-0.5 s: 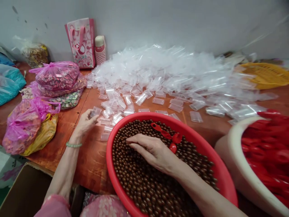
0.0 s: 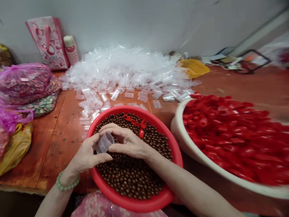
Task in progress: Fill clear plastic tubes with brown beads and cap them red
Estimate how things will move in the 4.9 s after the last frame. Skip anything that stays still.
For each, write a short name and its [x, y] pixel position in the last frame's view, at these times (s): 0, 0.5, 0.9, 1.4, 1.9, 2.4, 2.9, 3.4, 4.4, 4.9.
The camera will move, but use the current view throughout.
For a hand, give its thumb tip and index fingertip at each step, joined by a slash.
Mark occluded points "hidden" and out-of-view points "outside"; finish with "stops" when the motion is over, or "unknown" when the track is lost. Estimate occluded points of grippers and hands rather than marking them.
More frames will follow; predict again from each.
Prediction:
clear plastic tube: [104, 143] [108, 141] [112, 142] [116, 144] [120, 145] [119, 146] [117, 146] [113, 145] [109, 140] [109, 141]
clear plastic tube: hidden [135, 129] [134, 134] [133, 140] [132, 145] [132, 146] [130, 146] [129, 147] hidden hidden
left hand: [114, 154]/[113, 138] [111, 146]/[112, 135] [110, 142]/[108, 146] [111, 150]/[118, 150] [123, 154]/[123, 143] [125, 157]/[124, 144] [125, 157]/[126, 142] [119, 150]/[120, 132] [117, 148]/[119, 134] [118, 149]/[119, 137]
right hand: [110, 151]/[100, 139] [135, 136]/[128, 123] [150, 139]/[147, 145] [138, 152]/[133, 151] [133, 152]/[128, 141] [132, 152]/[128, 142] [131, 152]/[126, 145] [133, 148]/[124, 139] [115, 143]/[112, 136] [114, 143]/[121, 142]

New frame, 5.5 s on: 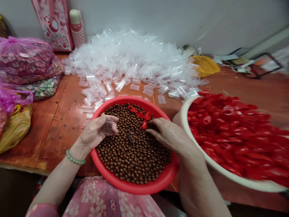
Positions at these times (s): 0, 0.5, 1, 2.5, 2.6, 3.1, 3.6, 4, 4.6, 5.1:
clear plastic tube: [107, 127] [107, 125] [108, 125] [107, 123] [105, 123] [113, 128] [112, 126] [112, 127] [114, 127] [116, 128]
red flip-top cap: [146, 120] [146, 117] [143, 116] [126, 119] [129, 117] [114, 116] [111, 117] [113, 117] [113, 120] [115, 122]
left hand: [106, 114]/[118, 120] [114, 123]/[116, 126] [121, 126]/[119, 127] [115, 130]/[119, 116] [112, 132]/[118, 117] [119, 135]/[122, 127] [118, 136]/[120, 129] [117, 134]/[120, 129] [121, 133]/[122, 129] [120, 135]/[123, 131]
right hand: [149, 128]/[149, 127] [144, 125]/[146, 124] [147, 122]/[147, 124] [128, 119]/[122, 111] [131, 117]/[126, 108] [117, 117]/[113, 112] [113, 118]/[112, 115] [114, 117]/[113, 116] [115, 122]/[114, 120] [117, 123]/[116, 122]

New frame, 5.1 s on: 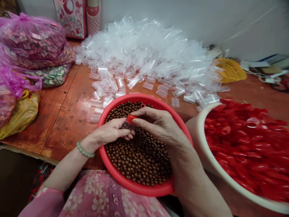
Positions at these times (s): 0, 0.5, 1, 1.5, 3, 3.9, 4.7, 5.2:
clear plastic tube: [128, 125] [128, 126] [123, 123] [123, 122] [132, 123] [103, 137] hidden hidden
red flip-top cap: [131, 119] [131, 120] [126, 116] [125, 115] [136, 114] [106, 129] hidden hidden
left hand: [133, 133]/[136, 129] [135, 134]/[135, 131] [132, 124]/[130, 125] [130, 123]/[129, 125] [106, 100]/[123, 109] [107, 147]/[108, 134] unknown
right hand: [132, 120]/[130, 119] [131, 122]/[129, 120] [116, 136]/[123, 110] [118, 129]/[124, 109] [128, 124]/[146, 102] [139, 129]/[139, 108] [141, 140]/[138, 130] [143, 141]/[138, 127]

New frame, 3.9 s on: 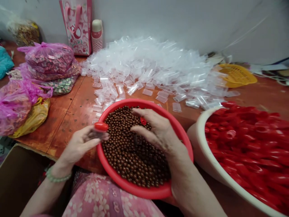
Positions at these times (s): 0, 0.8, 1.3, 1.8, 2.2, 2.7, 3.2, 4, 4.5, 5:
clear plastic tube: [138, 140] [140, 136] [136, 133] [129, 131] [127, 130] [126, 125] [120, 121] [118, 120] [121, 121] [126, 124]
red flip-top cap: [143, 120] [143, 120] [143, 120] [143, 120] [143, 120] [139, 110] [134, 120] [127, 123] [139, 115] [129, 114]
right hand: [131, 128]/[130, 110] [137, 141]/[135, 132] [136, 140]/[131, 127] [135, 137]/[134, 128] [144, 126]/[143, 122] [141, 116]/[141, 114] [139, 121]/[138, 122] [128, 126]/[127, 123] [138, 115]/[135, 108] [127, 116]/[127, 109]

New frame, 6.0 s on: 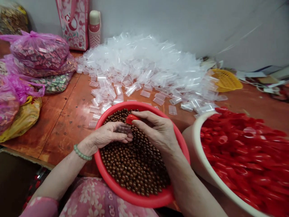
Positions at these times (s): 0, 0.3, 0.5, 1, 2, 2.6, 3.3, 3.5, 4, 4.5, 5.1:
clear plastic tube: [124, 130] [123, 131] [123, 131] [119, 131] [120, 128] [120, 130] [120, 131] [119, 130] [118, 130] stops
red flip-top cap: [131, 119] [124, 123] [124, 124] [122, 126] [121, 123] [121, 125] [121, 126] [119, 125] [118, 124] [119, 120] [117, 124]
left hand: [131, 137]/[132, 132] [130, 137]/[131, 134] [132, 138]/[131, 134] [128, 140]/[131, 136] [128, 136]/[131, 133] [126, 137]/[127, 135] [127, 138]/[128, 135] [128, 137]/[127, 135] [125, 134]/[126, 137] [116, 111]/[125, 129] [117, 117]/[121, 126]
right hand: [132, 122]/[130, 115] [126, 125]/[123, 118] [125, 126]/[124, 121] [122, 130]/[123, 126] [123, 125]/[125, 124] [124, 128]/[122, 127] [124, 128]/[123, 128] [117, 136]/[119, 125] [114, 137]/[116, 121] [110, 137]/[117, 114] [112, 136]/[113, 118]

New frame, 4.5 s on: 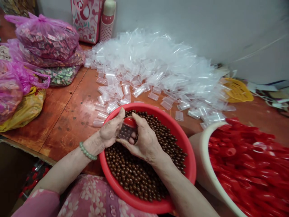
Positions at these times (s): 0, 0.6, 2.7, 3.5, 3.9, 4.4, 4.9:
clear plastic tube: hidden hidden hidden hidden [104, 104] [141, 135] [144, 135]
handful of brown beads: hidden hidden hidden hidden [150, 133] [168, 128] [166, 125]
left hand: [127, 111]/[136, 131] [126, 117]/[130, 128] [49, 139]/[51, 139] [104, 116]/[106, 114] [107, 109]/[105, 102] [146, 134]/[147, 123] [145, 138]/[146, 132]
right hand: [118, 138]/[129, 115] [120, 137]/[125, 118] [126, 124]/[129, 117] [119, 132]/[120, 134] [149, 117]/[139, 123] [183, 105]/[165, 116] [179, 105]/[166, 114]

